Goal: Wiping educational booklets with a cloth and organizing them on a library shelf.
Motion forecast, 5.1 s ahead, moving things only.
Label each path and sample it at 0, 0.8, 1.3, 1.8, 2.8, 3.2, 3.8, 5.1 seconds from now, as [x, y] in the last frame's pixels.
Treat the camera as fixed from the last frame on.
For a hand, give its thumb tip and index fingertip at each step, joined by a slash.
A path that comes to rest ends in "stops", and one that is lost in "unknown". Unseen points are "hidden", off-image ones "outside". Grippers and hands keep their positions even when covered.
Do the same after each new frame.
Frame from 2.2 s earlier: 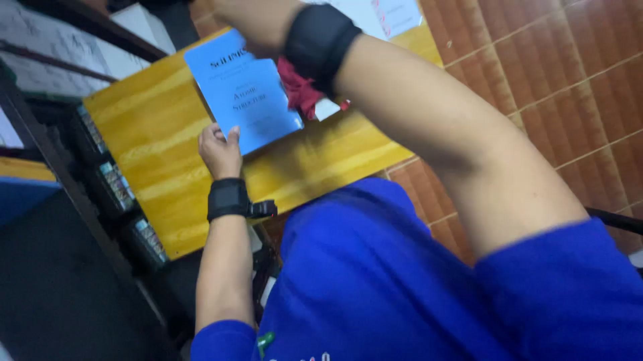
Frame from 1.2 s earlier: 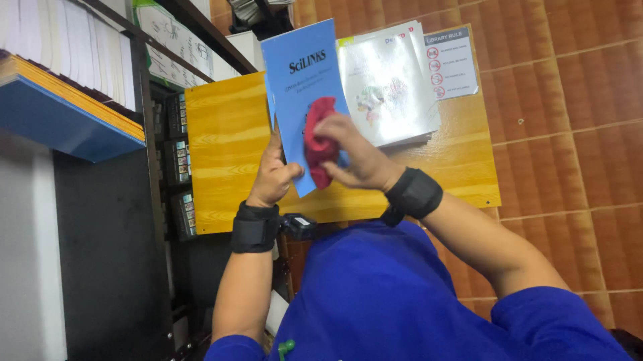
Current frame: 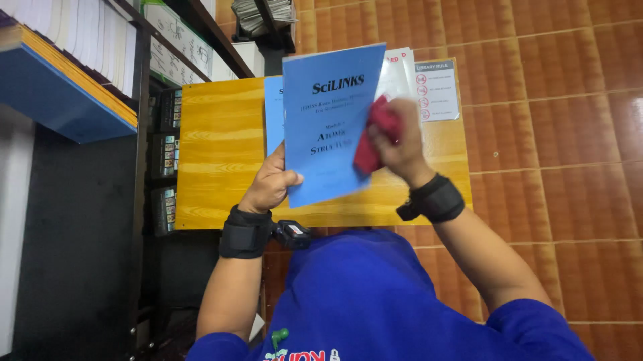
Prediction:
red cloth: [376, 135] [338, 169] [322, 108] [323, 138] [365, 118] [357, 134] stops
blue SciLinks booklet: [330, 122] [316, 106] [312, 130] [284, 124] [273, 129] [310, 116] [304, 124] [362, 129]
left hand: [298, 179]/[304, 129] [292, 161]/[322, 111] [295, 170]/[324, 115] [249, 159]/[297, 121] [253, 140]/[270, 137] [312, 154]/[309, 119] [305, 168]/[304, 130] [251, 153]/[266, 131]
right hand: [368, 138]/[376, 115] [335, 176]/[331, 157] [313, 142]/[317, 98] [331, 148]/[314, 134] [367, 139]/[370, 101] [308, 171]/[318, 107] [315, 180]/[317, 120] [472, 157]/[477, 125]

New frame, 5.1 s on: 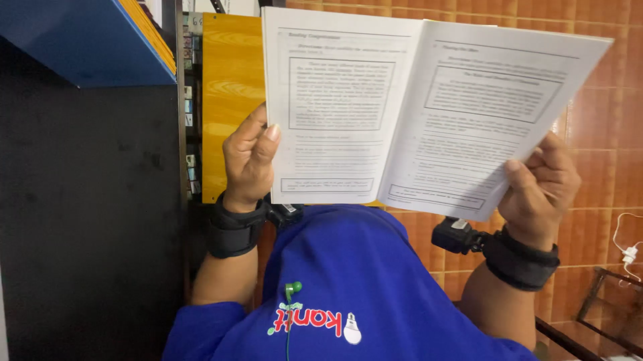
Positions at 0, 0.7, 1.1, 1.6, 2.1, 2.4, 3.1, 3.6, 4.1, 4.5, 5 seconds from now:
red cloth: [396, 107] [396, 107] [396, 107] [396, 107] [396, 107] [396, 107] [396, 107] [396, 107] [396, 107] [396, 107] [425, 63]
blue SciLinks booklet: [407, 115] [424, 116] [420, 117] [418, 119] [381, 108] [370, 107] [288, 55] outside outside outside outside
blue SciLinks booklet: [317, 87] [317, 87] [317, 87] [317, 87] [317, 87] [317, 87] [317, 87] [317, 87] [317, 87] [317, 87] [355, 49]
left hand: [273, 129]/[289, 101] [300, 133]/[313, 105] [302, 137]/[316, 110] [306, 142]/[317, 112] [301, 143]/[297, 103] [291, 144]/[290, 110] [210, 134]/[181, 105] [176, 95]/[109, 74] [182, 92]/[112, 67] [189, 90]/[126, 62] [338, 96]/[314, 65]
right hand: [512, 162]/[525, 128] [531, 165]/[549, 128] [527, 162]/[538, 134] [524, 161]/[536, 130] [478, 151]/[484, 121] [463, 141]/[432, 119] [329, 68]/[329, 52] outside outside [227, 41]/[239, 25] [425, 78]/[442, 66]

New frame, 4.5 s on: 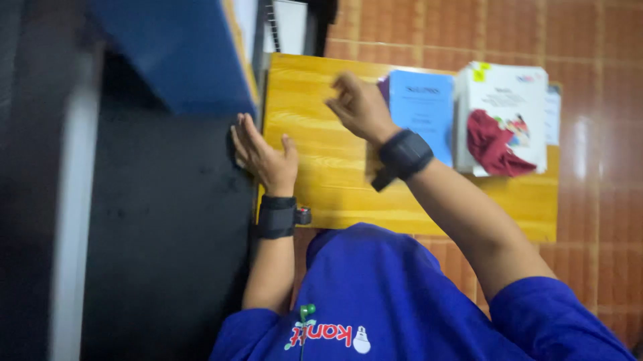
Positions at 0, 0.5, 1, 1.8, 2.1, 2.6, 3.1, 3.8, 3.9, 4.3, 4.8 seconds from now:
red cloth: [494, 143] [508, 124] [507, 143] [596, 165] outside outside [580, 140] [478, 175] [483, 169] [512, 145] [575, 110]
blue SciLinks booklet: [422, 112] [430, 115] [427, 118] [528, 142] [550, 153] [556, 159] [524, 125] [493, 118] [494, 123] [491, 140] [488, 159]
left hand: [290, 137]/[250, 116] [408, 145]/[387, 117] [392, 150]/[382, 133] [430, 203]/[446, 141] [455, 208]/[482, 148] [446, 212]/[487, 151] [442, 169]/[441, 108] [446, 162]/[452, 111] [442, 168]/[459, 115] [437, 177]/[461, 135] [437, 169]/[461, 148]
right hand: [329, 100]/[341, 89] [492, 133]/[510, 123] [478, 154]/[493, 143] [494, 162]/[501, 152] [528, 146]/[549, 133] [564, 124]/[586, 113] [496, 152]/[530, 131] [449, 181]/[451, 143] [459, 173]/[459, 137] [465, 154]/[485, 114] [506, 125]/[549, 88]

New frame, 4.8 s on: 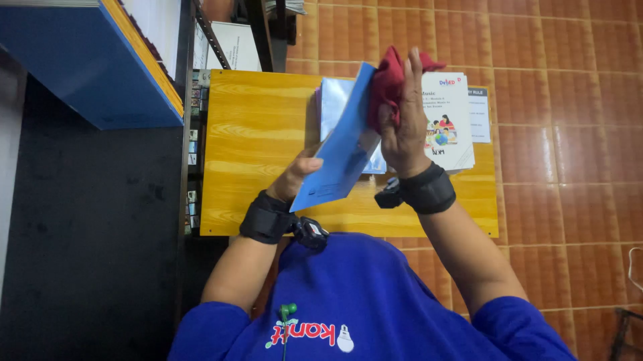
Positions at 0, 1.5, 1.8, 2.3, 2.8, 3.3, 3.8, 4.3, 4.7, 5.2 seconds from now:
red cloth: [390, 85] [441, 121] stops
blue SciLinks booklet: [342, 140] [372, 124] [375, 117] [378, 119] [366, 135] [386, 138] [390, 138] [384, 138] [379, 137] [374, 139]
left hand: [313, 157]/[347, 138] [370, 162]/[369, 129] [376, 164]/[373, 129] [375, 163]/[373, 131] [285, 154]/[290, 140] [300, 158]/[303, 140] [306, 157]/[309, 140] [305, 159]/[309, 141] stops
right hand: [377, 111]/[392, 72] [360, 181]/[375, 112] [364, 182]/[375, 113] [372, 179]/[375, 116] [442, 158]/[439, 130] [466, 168]/[465, 138] [467, 169]/[465, 141] [459, 166]/[457, 137] [456, 166]/[453, 138] [447, 169]/[444, 142]

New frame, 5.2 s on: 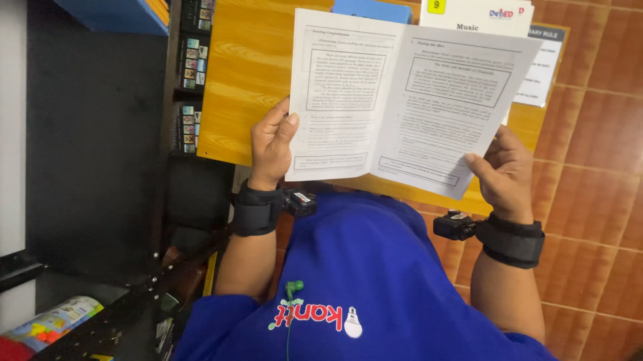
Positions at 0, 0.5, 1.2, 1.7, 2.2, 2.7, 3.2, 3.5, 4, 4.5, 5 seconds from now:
red cloth: [452, 108] [452, 108] [452, 108] [452, 108] [452, 108] [452, 108] [448, 100] [465, 105] [465, 111] [418, 182] [472, 201]
blue SciLinks booklet: [387, 103] [381, 105] [92, 77] [101, 49] [109, 40] [90, 4] stops
blue SciLinks booklet: [372, 11] [372, 11] [372, 11] [372, 11] [372, 11] [372, 11] [372, 11] [383, 88] [420, 117] [516, 211] outside
left hand: [295, 116]/[304, 93] [300, 123]/[314, 100] [203, 133]/[170, 120] [223, 100]/[176, 75] [221, 97]/[186, 75] [209, 96]/[183, 79] [335, 105]/[317, 82] [344, 115]/[333, 94] [346, 142]/[343, 101] [360, 178]/[372, 112] [386, 172]/[400, 99]
right hand: [468, 153]/[475, 119] [410, 103]/[429, 45] [172, 15]/outside outside outside [317, 83]/[310, 49] [448, 111]/[460, 84] [437, 125]/[437, 99] [441, 110]/[455, 92] [394, 159]/[395, 143] [406, 176]/[409, 152]

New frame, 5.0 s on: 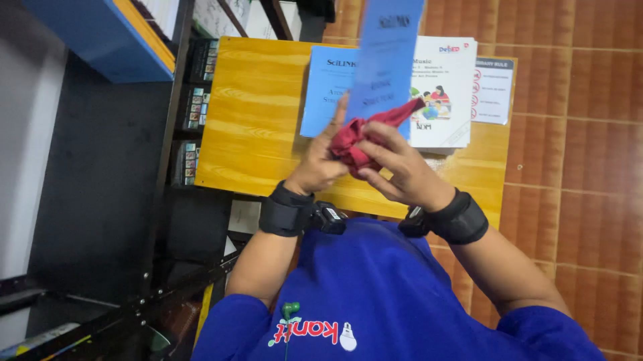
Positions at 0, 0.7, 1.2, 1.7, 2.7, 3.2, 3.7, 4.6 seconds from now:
red cloth: [362, 140] [384, 138] [418, 132] [392, 132] [420, 103] [455, 90] [388, 142] [425, 97]
blue SciLinks booklet: [384, 70] [368, 76] [376, 72] [402, 85] [395, 136] [400, 127] [391, 81] [335, 62]
left hand: [352, 168]/[355, 101] [337, 165]/[332, 99] [342, 137]/[316, 83] [369, 144]/[378, 113] [359, 179]/[380, 120] [349, 174]/[367, 130] [350, 142]/[360, 109] [348, 123]/[355, 88]
right hand: [368, 168]/[366, 144] [373, 164]/[375, 141] [402, 137]/[413, 108] [399, 141]/[399, 118] [412, 126]/[425, 90] [449, 104]/[461, 84] [390, 161]/[390, 141] [339, 142]/[360, 74]

